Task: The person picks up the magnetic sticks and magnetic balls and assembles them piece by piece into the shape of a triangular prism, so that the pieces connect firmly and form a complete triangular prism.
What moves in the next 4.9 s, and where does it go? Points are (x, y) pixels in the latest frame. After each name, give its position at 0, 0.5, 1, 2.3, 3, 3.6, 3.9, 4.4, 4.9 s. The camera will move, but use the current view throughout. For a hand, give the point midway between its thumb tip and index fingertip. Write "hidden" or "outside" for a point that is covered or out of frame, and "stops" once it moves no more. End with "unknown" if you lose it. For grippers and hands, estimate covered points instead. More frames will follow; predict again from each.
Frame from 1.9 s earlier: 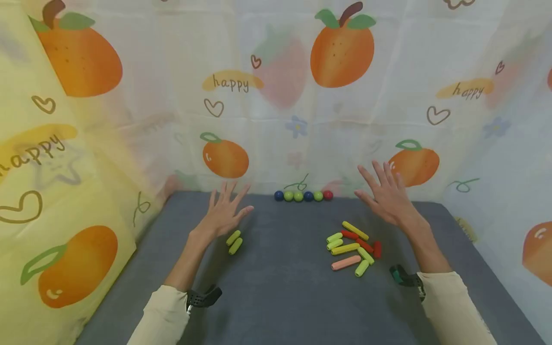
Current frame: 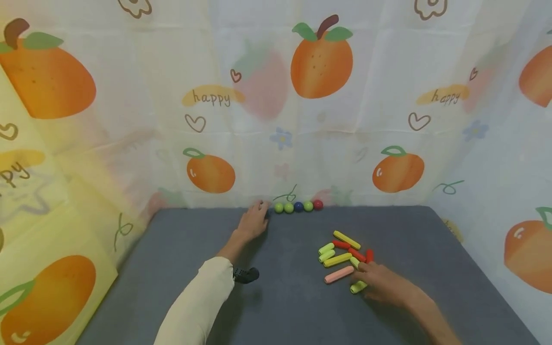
dark blue magnetic ball: (266, 209) (265, 243) (271, 290) (270, 293) (270, 297) (272, 294) stops
short lime magnetic stick: (358, 287) (351, 287) (294, 293) (290, 292) stops
red magnetic ball: (318, 205) (318, 205) (318, 205) (318, 205) (316, 205) (311, 258) (307, 293) stops
left hand: (264, 213) (267, 243) (274, 293) (270, 298) (271, 298) (275, 297) (275, 297) (274, 293) (271, 294)
right hand: (352, 292) (342, 292) (289, 297) (302, 232) (312, 210) (304, 261) (296, 294) (295, 298) (295, 285)

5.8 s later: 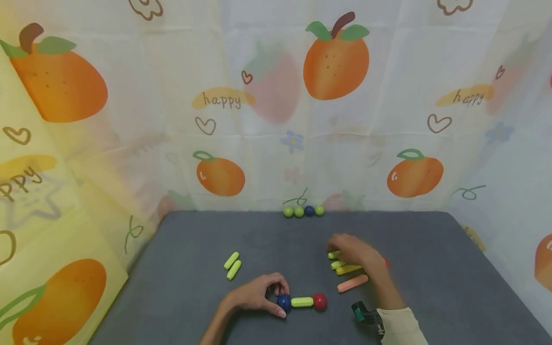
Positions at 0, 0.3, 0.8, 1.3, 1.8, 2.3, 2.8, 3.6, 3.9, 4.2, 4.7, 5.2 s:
short lime magnetic stick: (333, 255) (333, 249) (318, 254) (317, 283) (316, 283) (317, 285) stops
green magnetic ball: (319, 211) (319, 211) (319, 211) (319, 211) (319, 211) (319, 211) (319, 211) (327, 223) (318, 262) (314, 270) (312, 272) (297, 273)
right hand: (325, 254) (325, 250) (309, 249) (304, 279) (305, 277) (309, 281) (313, 223) (321, 226) (308, 261) (302, 271) (307, 280) (289, 273)

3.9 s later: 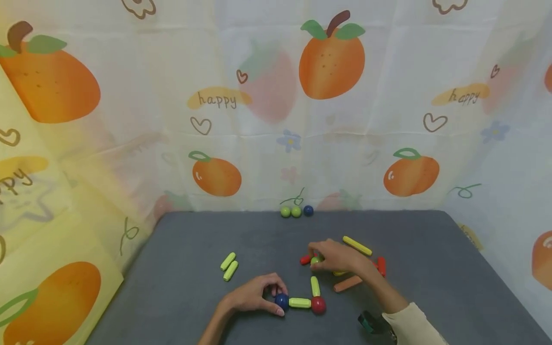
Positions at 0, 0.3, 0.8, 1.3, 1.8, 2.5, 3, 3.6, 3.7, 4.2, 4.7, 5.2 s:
green magnetic ball: (315, 262) (311, 270) (309, 272) (294, 273) (311, 266) (313, 269) (313, 271) (314, 270) stops
right hand: (305, 261) (299, 271) (304, 280) (286, 274) (303, 271) (309, 277) (304, 275) (303, 274) (303, 273) (300, 271) (303, 273) (306, 274)

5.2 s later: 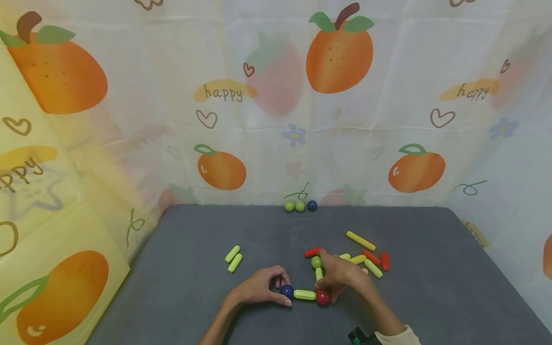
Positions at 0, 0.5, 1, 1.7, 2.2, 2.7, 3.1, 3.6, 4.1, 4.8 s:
short red magnetic stick: (311, 252) (311, 252) (311, 252) (311, 252) (311, 252) (311, 252) (311, 252) (311, 252) (309, 253) (303, 277)
short lime magnetic stick: (235, 263) (238, 260) (264, 258) (298, 274) (300, 276) stops
left hand: (285, 293) (246, 262) (258, 259) (292, 276) (294, 278) (285, 296) stops
right hand: (309, 269) (310, 272) (310, 270) (309, 270) (309, 275) (321, 299) (321, 299) (318, 290) (304, 249) (296, 278)

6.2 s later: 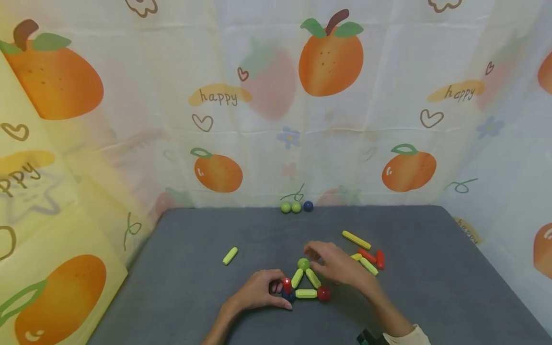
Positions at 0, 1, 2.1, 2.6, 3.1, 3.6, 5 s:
short lime magnetic stick: hidden (319, 259) (325, 283) stops
dark blue magnetic ball: (308, 206) (308, 206) (308, 206) (308, 206) (309, 210) (306, 226) (324, 270)
right hand: (301, 259) (314, 263) (315, 291) (307, 240) (304, 210) (304, 224) (318, 284)

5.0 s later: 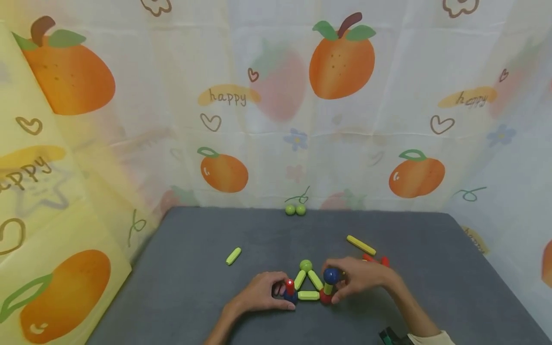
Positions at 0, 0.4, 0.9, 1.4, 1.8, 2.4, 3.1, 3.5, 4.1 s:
dark blue magnetic ball: (291, 298) (292, 298) (292, 298) (292, 298) (292, 298) (292, 298) (293, 286) stops
green magnetic ball: (290, 210) (290, 210) (292, 209) (288, 234) (291, 275) (291, 275) (290, 265) stops
left hand: (285, 299) (281, 289) (291, 211) (289, 235) (289, 276) (294, 276) (287, 281) stops
right hand: (322, 288) (323, 301) (322, 300) (320, 300) (320, 299) (320, 298) (355, 252) (384, 267) (380, 257)

